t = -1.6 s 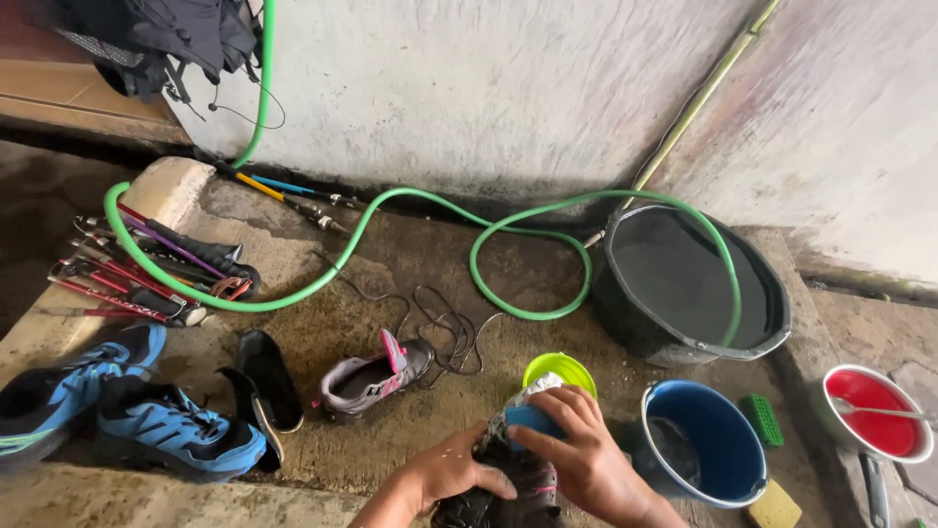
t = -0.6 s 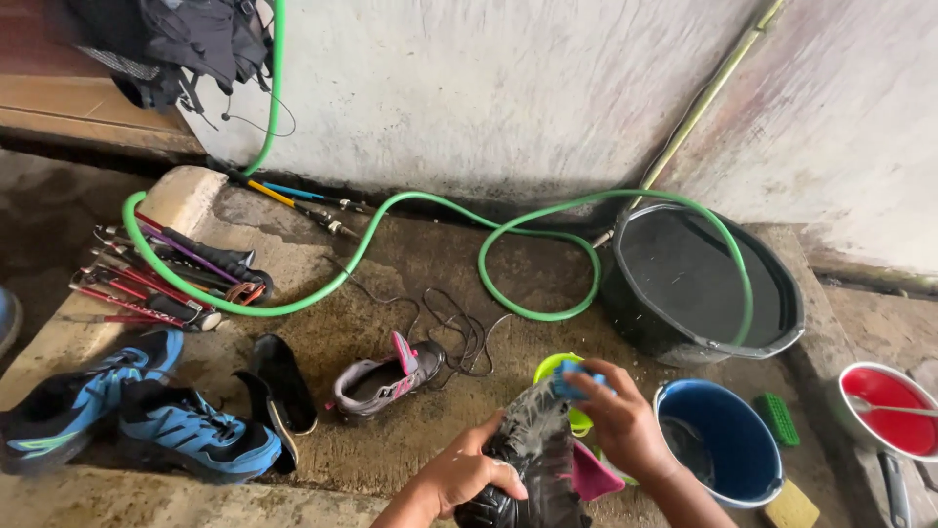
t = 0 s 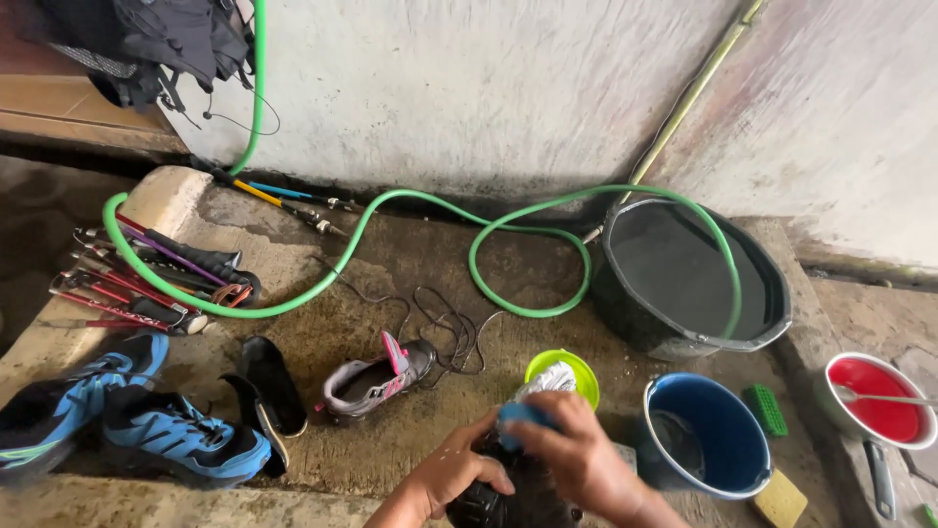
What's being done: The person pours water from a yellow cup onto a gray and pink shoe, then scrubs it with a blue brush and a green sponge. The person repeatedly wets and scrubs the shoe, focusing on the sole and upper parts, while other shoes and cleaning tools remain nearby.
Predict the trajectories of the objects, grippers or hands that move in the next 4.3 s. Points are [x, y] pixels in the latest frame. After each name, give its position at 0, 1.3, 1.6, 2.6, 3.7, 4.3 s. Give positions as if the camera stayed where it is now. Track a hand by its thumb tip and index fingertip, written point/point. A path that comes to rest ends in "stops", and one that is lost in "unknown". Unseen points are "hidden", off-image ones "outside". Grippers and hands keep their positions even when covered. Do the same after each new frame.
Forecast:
gray and pink shoe: [520, 469] [503, 439] [506, 461] [514, 450] [514, 461] [510, 461]
blue scrub brush: [522, 422] [559, 387] [504, 428] [551, 389] [563, 405] [559, 415]
left hand: [508, 478]/[513, 407] [513, 437]/[512, 426] [519, 443]/[515, 432] [512, 456]/[504, 451] [516, 461]/[520, 440] [527, 461]/[507, 417]
right hand: [536, 433]/[519, 409] [566, 414]/[549, 389] [527, 439]/[510, 419] [564, 409]/[545, 381] [577, 425]/[561, 391] [562, 423]/[564, 387]

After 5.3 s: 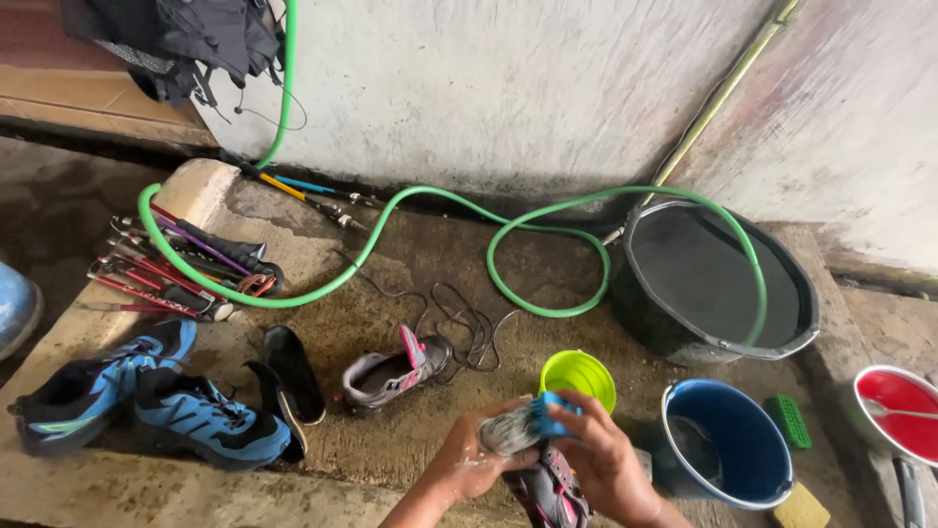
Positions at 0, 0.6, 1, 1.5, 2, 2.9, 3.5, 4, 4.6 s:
gray and pink shoe: [531, 463] [533, 478] [525, 467] [540, 431] [544, 436] [524, 433] [534, 430] [550, 437] [519, 432]
blue scrub brush: [551, 415] [528, 428] [540, 411] [595, 397] [597, 373] [550, 400] [562, 391] [592, 380] [543, 413]
left hand: [536, 452]/[540, 407] [539, 468]/[543, 421] [530, 467]/[532, 424] [500, 469]/[516, 378] [517, 472]/[510, 402] [511, 457]/[519, 403] [511, 475]/[511, 399] [515, 482]/[519, 406] [507, 469]/[504, 401]
right hand: [558, 431]/[547, 408] [533, 462]/[522, 430] [554, 435]/[538, 407] [595, 402]/[587, 396] [589, 402]/[590, 364] [566, 423]/[548, 398] [577, 413]/[562, 388] [598, 399]/[587, 371] [560, 433]/[545, 402]

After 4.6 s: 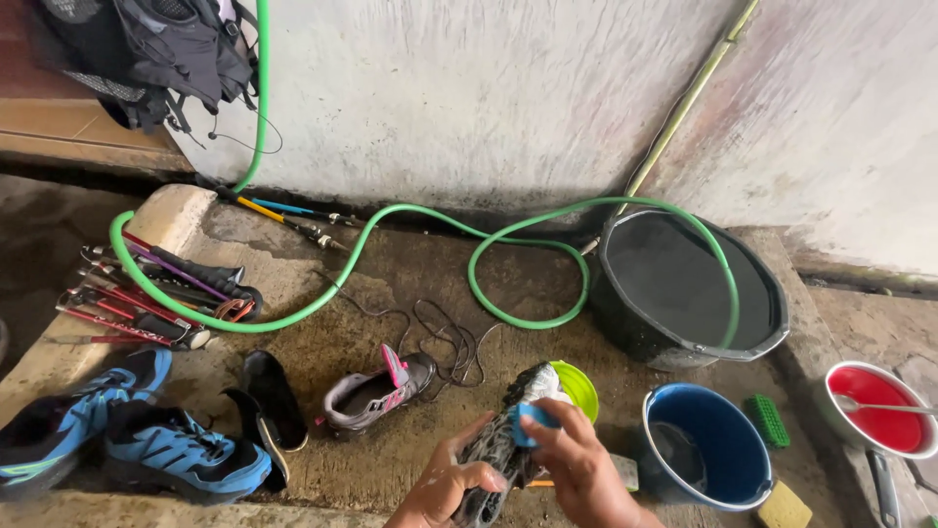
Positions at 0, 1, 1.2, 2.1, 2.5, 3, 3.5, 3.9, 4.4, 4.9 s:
gray and pink shoe: [506, 444] [514, 460] [506, 460] [504, 444] [509, 441] [543, 439] [531, 458] [554, 464] [555, 430] [506, 418]
blue scrub brush: [529, 424] [543, 406] [523, 420] [529, 416] [544, 402] [592, 387] [573, 397] [693, 449] [655, 435] [508, 443]
left hand: [495, 483]/[491, 415] [492, 480]/[506, 426] [499, 482]/[495, 426] [488, 476]/[492, 412] [482, 474]/[492, 410] [496, 506]/[509, 426] [503, 451]/[527, 469] [530, 505]/[531, 452] [556, 461]/[541, 408] [512, 472]/[516, 396]
right hand: [547, 443]/[530, 413] [558, 426]/[537, 404] [538, 442]/[517, 416] [549, 436]/[530, 405] [569, 427]/[541, 411] [604, 393]/[593, 385] [582, 399]/[569, 389] [674, 425]/[684, 418] [650, 427]/[655, 423] [518, 466]/[501, 431]

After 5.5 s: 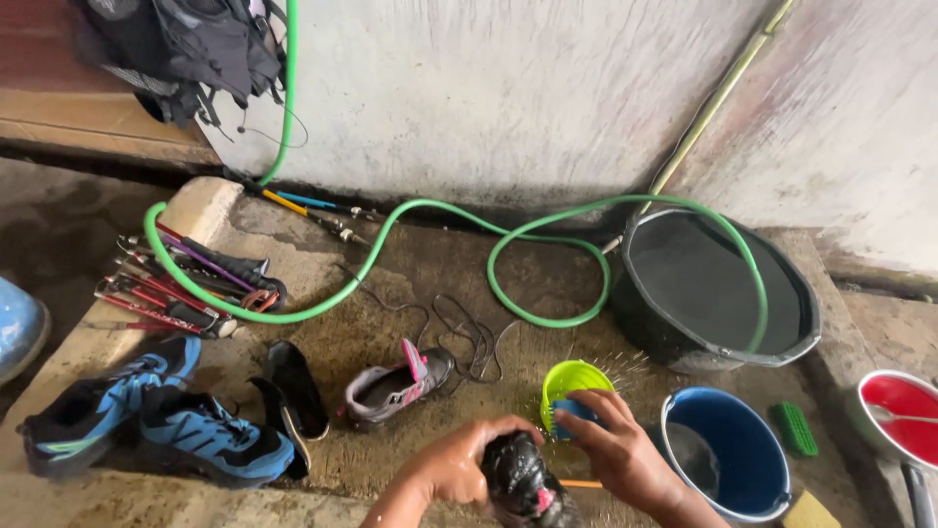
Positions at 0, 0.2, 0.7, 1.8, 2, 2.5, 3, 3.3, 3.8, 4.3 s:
gray and pink shoe: [522, 478] [512, 458] [516, 497] [526, 486] [529, 465] [504, 445] [514, 461] [509, 460] [510, 448] [537, 438]
blue scrub brush: [572, 417] [512, 503] [527, 463] [560, 471] [555, 411] [534, 419] [527, 450] [531, 436] [537, 439] [584, 400]
left hand: [486, 505]/[538, 432] [510, 493]/[543, 445] [512, 486]/[543, 439] [494, 510]/[531, 440] [503, 498]/[517, 418] [520, 467]/[487, 402] [529, 480]/[506, 409] [528, 488]/[510, 410] [515, 473]/[518, 416] [506, 472]/[517, 420]
right hand: [574, 439]/[554, 419] outside/[506, 496] [531, 489]/[515, 463] [554, 473]/[529, 439] [559, 438]/[548, 396] [536, 439]/[533, 411] [536, 462]/[524, 440] [545, 450]/[529, 429] [551, 451]/[531, 428] [567, 431]/[572, 383]

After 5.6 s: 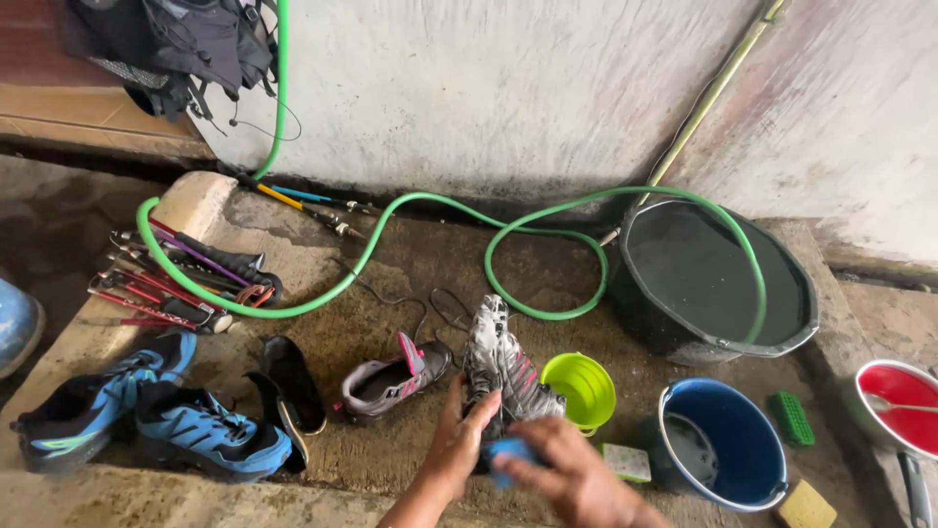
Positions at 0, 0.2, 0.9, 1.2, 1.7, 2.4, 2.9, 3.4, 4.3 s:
gray and pink shoe: [506, 378] [509, 407] [518, 427] [508, 413] [536, 415] [495, 417] [520, 404] [528, 427] [520, 440]
blue scrub brush: [509, 458] [569, 390] [571, 392] [575, 433] [592, 483] stops
green and white sponge: [626, 463] [626, 463] [626, 463] [626, 463] [623, 414] [722, 375] [732, 299] [639, 244] hidden
left hand: [495, 390]/[462, 368] [499, 397]/[460, 375] [506, 416]/[503, 395] [509, 426]/[467, 374] [524, 422]/[508, 378] [502, 448]/[456, 400] [506, 421]/[485, 375] [513, 441]/[519, 384] [508, 452]/[533, 407]
right hand: [521, 462]/[510, 437] [576, 411]/[560, 385] [587, 411]/[569, 384] [576, 452]/[578, 431] [621, 475]/[619, 443] [679, 441]/[707, 440] [682, 384]/[705, 357] [548, 423]/[554, 370] [538, 449]/[544, 396]

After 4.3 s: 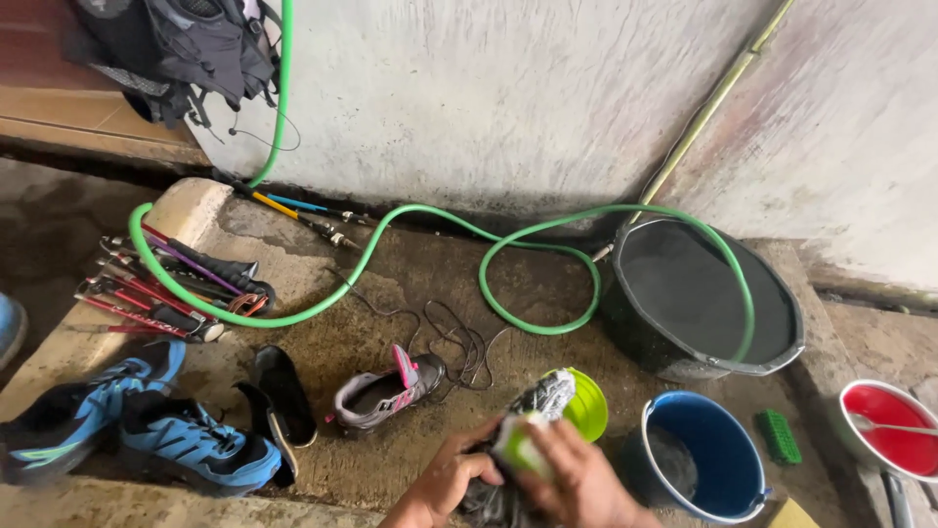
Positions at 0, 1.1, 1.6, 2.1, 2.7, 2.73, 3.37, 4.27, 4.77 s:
gray and pink shoe: [510, 458] [519, 449] [515, 465] [535, 449] [529, 443] [527, 444] [545, 454] [475, 391] [474, 387]
green and white sponge: [522, 446] [554, 425] [519, 433] [587, 379] [575, 409] [561, 420] [596, 370] [490, 440] [513, 438]
left hand: [498, 471]/[523, 424] [504, 471]/[506, 415] [504, 484]/[517, 433] [491, 476]/[515, 420] [476, 458]/[507, 454] [474, 456]/[509, 448] [510, 510]/[506, 472] [487, 434]/[454, 383] [479, 427]/[453, 377]
right hand: [528, 467]/[534, 414] [537, 436]/[537, 388] [527, 435]/[520, 401] [585, 384]/[603, 347] [580, 409]/[595, 367] [568, 424]/[580, 378] [593, 369]/[602, 338] [516, 425]/[526, 385] [521, 425]/[528, 387]

